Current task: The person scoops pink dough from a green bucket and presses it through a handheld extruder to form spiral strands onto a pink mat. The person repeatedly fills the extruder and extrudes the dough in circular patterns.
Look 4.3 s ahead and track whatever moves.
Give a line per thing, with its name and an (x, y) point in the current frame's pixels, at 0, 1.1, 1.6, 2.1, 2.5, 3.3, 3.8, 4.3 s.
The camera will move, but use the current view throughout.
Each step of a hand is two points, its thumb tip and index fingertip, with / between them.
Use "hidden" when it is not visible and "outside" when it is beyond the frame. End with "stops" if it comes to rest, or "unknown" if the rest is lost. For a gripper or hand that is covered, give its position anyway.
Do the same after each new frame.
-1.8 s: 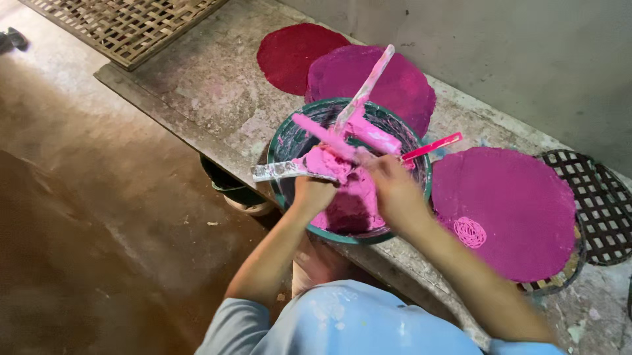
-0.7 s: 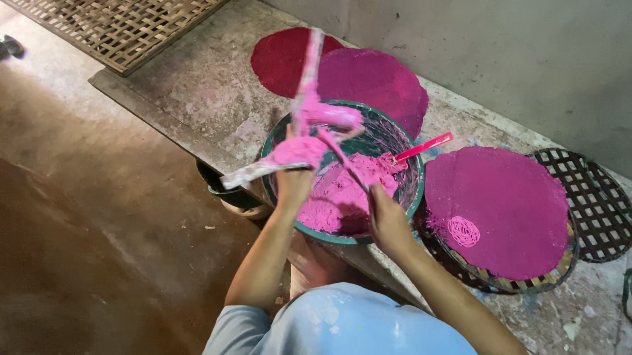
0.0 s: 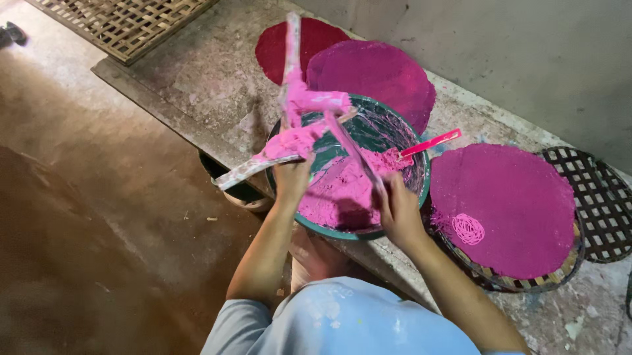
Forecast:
wooden handheld dough extruder: (294, 128) (323, 123) (308, 119) (337, 157) (331, 160) (313, 153) (310, 137) (327, 142)
flat bamboo spatula: (355, 156) (356, 141) (351, 141) (352, 167) (348, 168) (352, 170) (350, 153) (360, 155)
left hand: (313, 151)/(297, 123) (330, 144)/(297, 100) (322, 143)/(320, 128) (347, 168)/(327, 126) (325, 182)/(323, 147) (323, 160)/(310, 129) (323, 142)/(300, 106) (323, 156)/(308, 117)
right hand: (379, 185)/(380, 185) (377, 173)/(373, 159) (372, 177)/(366, 163) (368, 177)/(370, 172) (405, 181)/(392, 170) (400, 190)/(391, 178) (374, 190)/(371, 173) (394, 180)/(378, 165)

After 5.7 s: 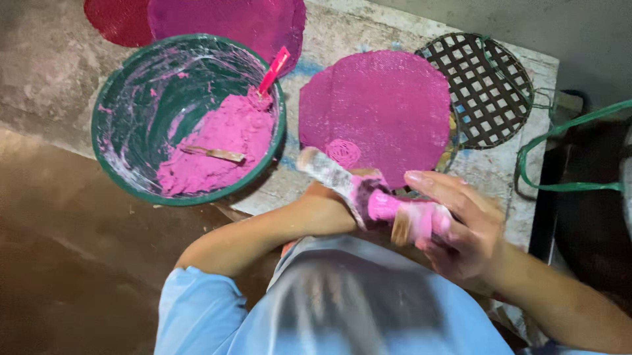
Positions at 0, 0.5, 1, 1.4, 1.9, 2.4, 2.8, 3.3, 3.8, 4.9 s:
wooden handheld dough extruder: (387, 207) (430, 173) (456, 166) (399, 174) (389, 151) (374, 137) (378, 134) (379, 131) (407, 130) (439, 138)
round pink mesh mat: (375, 118) (375, 118) (368, 132) (378, 128) (375, 119) (375, 119) (375, 119) (375, 119) (376, 129) (379, 136)
round woven bamboo tray: (387, 128) (380, 137) (373, 144) (392, 139) (391, 133) (391, 133) (391, 133) (391, 133) (390, 136) (391, 139)
left hand: (380, 233)/(384, 200) (392, 184)/(403, 139) (320, 159)/(306, 142) (312, 134)/(320, 108) (311, 99)/(333, 80) (303, 86)/(315, 78) (310, 84)/(320, 75) (334, 134)/(344, 128) (318, 166)/(300, 142) (349, 171)/(351, 169)
right hand: (414, 236)/(434, 211) (475, 245)/(431, 190) (455, 235)/(440, 193) (462, 215)/(420, 214) (444, 170)/(429, 191) (418, 154)/(410, 185) (423, 149)/(419, 176) (422, 143)/(408, 163) (460, 150)/(431, 171) (487, 162)/(437, 163)

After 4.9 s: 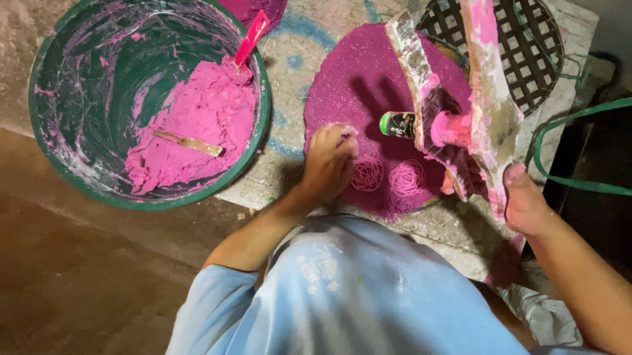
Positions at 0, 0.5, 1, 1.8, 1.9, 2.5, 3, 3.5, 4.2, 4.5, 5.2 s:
wooden handheld dough extruder: (462, 128) (388, 138) (367, 112) (372, 93) (373, 92) (377, 103) (376, 55) (376, 37) (412, 41) (416, 114) (411, 109)
left hand: (351, 154)/(354, 151) (280, 69)/(335, 49) (273, 54)/(293, 50) (296, 46)/(330, 46) (317, 68)/(331, 62) (281, 34)/(317, 11) outside/(300, 8) outside (342, 71)/(332, 33) (335, 39)/(362, 49) (337, 45)/(350, 61)
right hand: (520, 167)/(454, 154) (449, 153)/(424, 170) (413, 125)/(409, 158) (417, 108)/(414, 129) (418, 107)/(415, 130) (427, 108)/(406, 137) (417, 67)/(423, 97) (422, 50)/(428, 73) (448, 60)/(437, 95) (459, 126)/(452, 163) (447, 127)/(445, 150)

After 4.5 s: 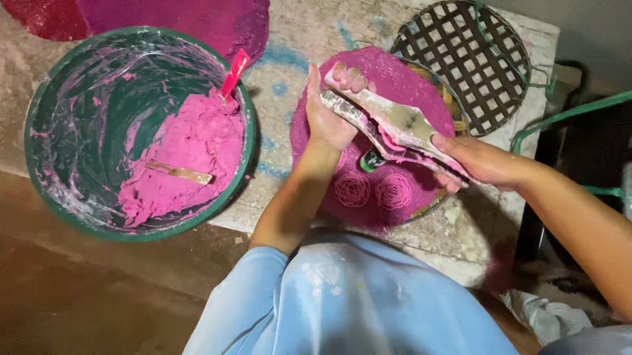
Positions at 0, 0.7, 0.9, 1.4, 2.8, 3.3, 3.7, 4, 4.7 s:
wooden handheld dough extruder: (395, 128) (390, 123) (401, 117) (407, 103) (450, 119) (462, 112) (418, 159) (332, 295) (165, 204)
left hand: (312, 65)/(338, 73) (316, 70)/(329, 84) (328, 66)/(344, 78) (364, 95)/(374, 94) (384, 75)/(417, 81) (415, 146)/(426, 104) (436, 185)/(457, 162) (333, 298)/(350, 266) (134, 266)/(189, 222)
right hand: (437, 136)/(435, 172) (425, 138)/(427, 160) (442, 131)/(449, 150) (444, 120)/(443, 142) (488, 142)/(482, 157) (493, 143)/(486, 158) (485, 223)/(484, 184) (418, 315)/(417, 243) (250, 104)/(219, 96)

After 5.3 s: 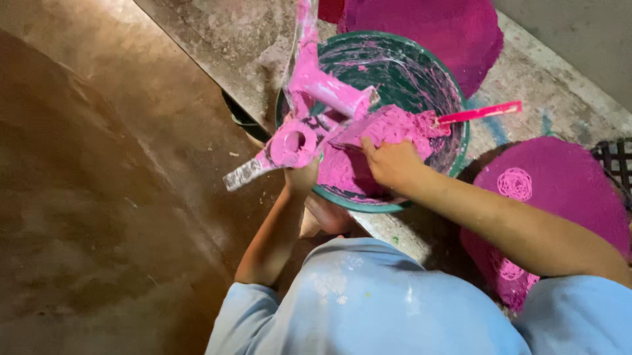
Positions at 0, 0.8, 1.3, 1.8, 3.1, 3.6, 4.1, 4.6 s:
wooden handheld dough extruder: (301, 118) (310, 112) (337, 118) (337, 121) (340, 87) (361, 107) (347, 120) (325, 98)
flat bamboo spatula: (354, 146) (347, 173) (391, 133) (376, 146) (382, 103) (388, 130) (373, 140) (363, 109)
left hand: (319, 142)/(318, 132) (323, 146)/(322, 136) (343, 139)/(340, 91) (342, 152)/(345, 119) (349, 110)/(327, 70) (353, 116)/(338, 69) (345, 144)/(343, 98) (330, 121)/(321, 86)
right hand: (374, 157)/(371, 143) (363, 181)/(363, 180) (424, 141)/(425, 144) (436, 165)/(410, 147) (408, 143)/(402, 123) (415, 141)/(421, 146) (434, 160)/(427, 150) (412, 143)/(407, 123)

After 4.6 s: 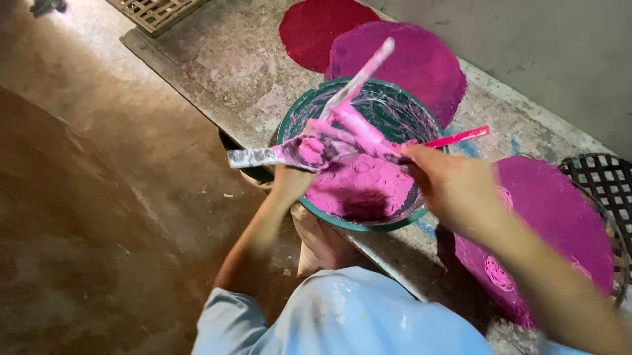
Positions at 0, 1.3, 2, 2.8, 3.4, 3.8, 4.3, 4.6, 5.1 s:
wooden handheld dough extruder: (321, 136) (375, 141) outside outside outside outside outside outside outside
flat bamboo spatula: (360, 143) (383, 194) stops
round pink mesh mat: (533, 240) (533, 240) (533, 240) (533, 240) (533, 240) (533, 240) (533, 240) (533, 258) (517, 261)
left hand: (326, 158)/(316, 126) (366, 190)/(375, 184) outside outside (600, 212)/(622, 210) (629, 207)/outside (569, 246)/(558, 245) (546, 222)/(549, 212) (472, 190)/(481, 183)
right hand: (409, 170)/(402, 153) (443, 165)/(460, 117) outside outside outside/(618, 353) outside outside outside outside

